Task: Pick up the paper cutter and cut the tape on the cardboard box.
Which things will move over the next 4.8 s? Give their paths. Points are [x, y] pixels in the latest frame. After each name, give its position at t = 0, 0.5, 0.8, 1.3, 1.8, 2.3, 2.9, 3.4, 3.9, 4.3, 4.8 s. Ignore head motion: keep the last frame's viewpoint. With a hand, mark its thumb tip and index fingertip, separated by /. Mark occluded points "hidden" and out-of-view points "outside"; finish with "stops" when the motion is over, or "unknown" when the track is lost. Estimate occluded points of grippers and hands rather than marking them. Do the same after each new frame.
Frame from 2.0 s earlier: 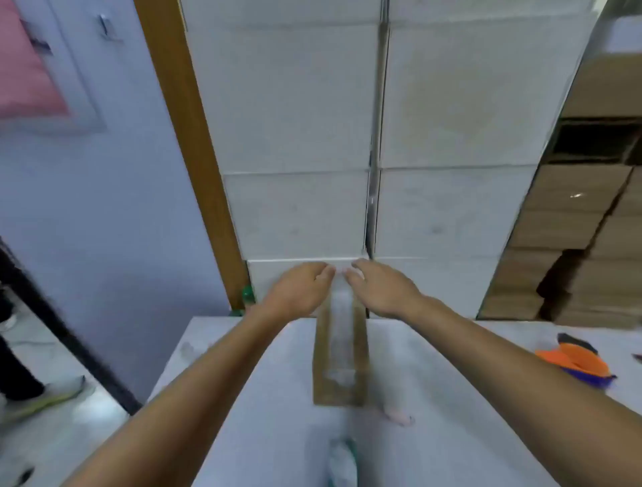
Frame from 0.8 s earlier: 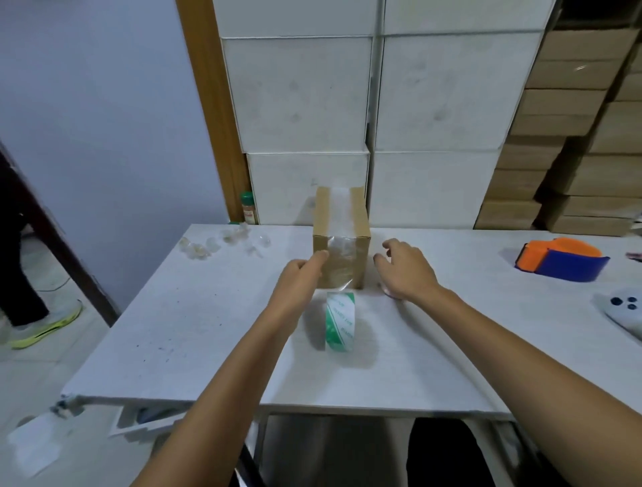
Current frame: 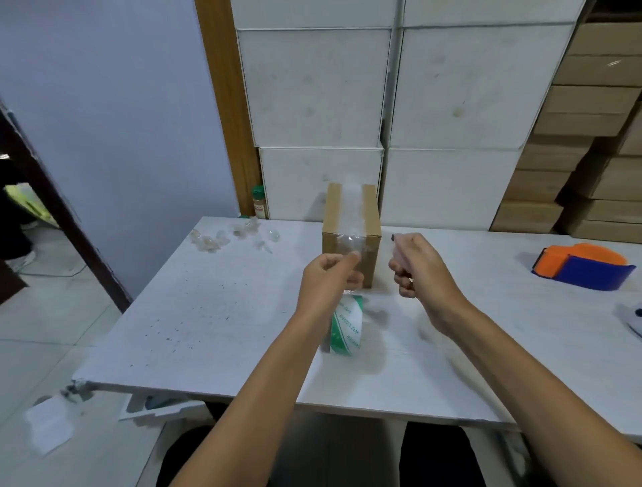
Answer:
clear tape roll with green and white core: [346, 325] [353, 324] [356, 323] [356, 324] [354, 323] [343, 329] [331, 330] [322, 328] stops
small pink paper cutter: [399, 257] [364, 232] [354, 237] [351, 239] [382, 269] [411, 298] [418, 300] stops
left hand: [354, 252]/[353, 263] [347, 243]/[357, 264] [345, 244]/[360, 261] [345, 248]/[359, 259] [341, 243]/[351, 250] [324, 268]/[318, 254] [305, 292]/[295, 280] [265, 315]/[264, 313] [267, 330]/[267, 307] [275, 295]/[273, 264] [349, 240]/[355, 226]
right hand: [396, 237]/[395, 252] [355, 231]/[350, 228] [350, 238]/[341, 232] [348, 239]/[341, 235] [365, 246]/[358, 240] [401, 295]/[401, 291] [311, 354]/[332, 277] [308, 355]/[315, 276] [305, 330]/[316, 271] [370, 244]/[377, 226] [362, 240]/[360, 229]

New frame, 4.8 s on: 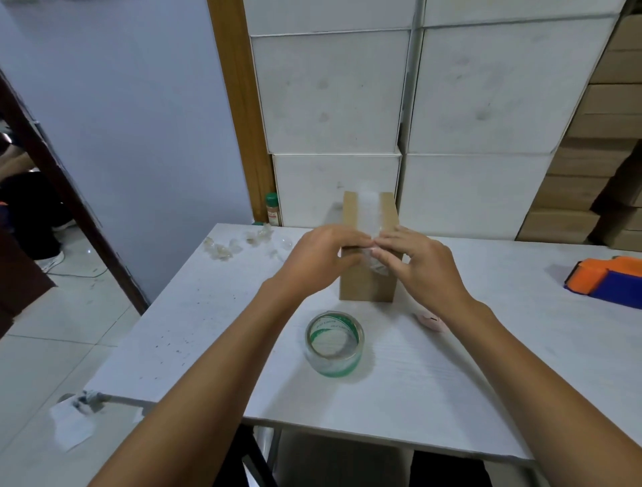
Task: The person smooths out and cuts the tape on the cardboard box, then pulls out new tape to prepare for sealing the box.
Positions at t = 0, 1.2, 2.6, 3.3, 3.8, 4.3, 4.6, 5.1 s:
clear tape roll with green and white core: [334, 343] [334, 343] [367, 338] [375, 333] stops
left hand: [363, 252]/[369, 238] [318, 305]/[337, 316] [342, 297]/[343, 293] [361, 294]/[351, 284] [358, 309]/[344, 306] [356, 297]/[349, 296] [363, 283]/[353, 257] [376, 284]/[371, 257]
right hand: [378, 253]/[375, 241] [342, 331]/[341, 317] [386, 325]/[369, 308] [391, 320]/[381, 305] [388, 325]/[383, 303] [389, 317]/[383, 303] [388, 320]/[386, 306] [401, 307]/[376, 292]

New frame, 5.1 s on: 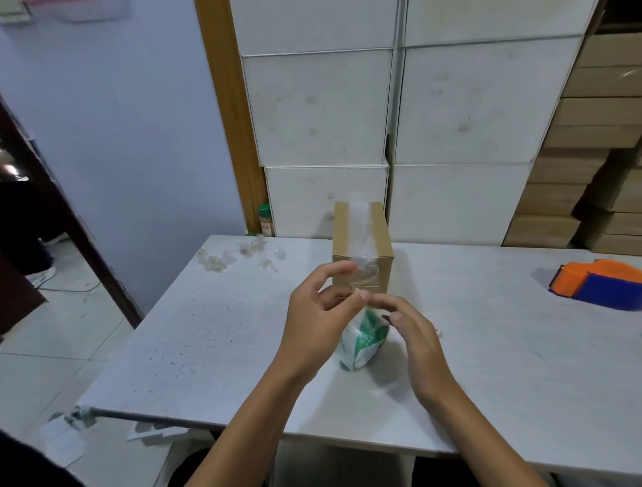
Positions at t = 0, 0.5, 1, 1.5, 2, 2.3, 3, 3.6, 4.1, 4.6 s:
clear tape roll with green and white core: [362, 339] [365, 355] [372, 354] [371, 351] [375, 352] [375, 352] [370, 345] [368, 339] [360, 331] [357, 341]
left hand: [364, 291]/[359, 265] [359, 287]/[365, 281] [366, 300]/[367, 284] [357, 300]/[363, 300] [362, 307]/[365, 306] [361, 308]/[363, 307] [353, 301]/[358, 292] [342, 300]/[347, 291] [313, 326]/[326, 310] [331, 306]/[342, 298]
right hand: [389, 313]/[365, 299] [364, 314]/[363, 301] [370, 306]/[365, 302] [370, 307]/[382, 291] [376, 303]/[372, 305] [374, 303]/[370, 305] [354, 351]/[368, 295] [344, 360]/[355, 313] [330, 349]/[350, 296] [347, 317]/[351, 291]

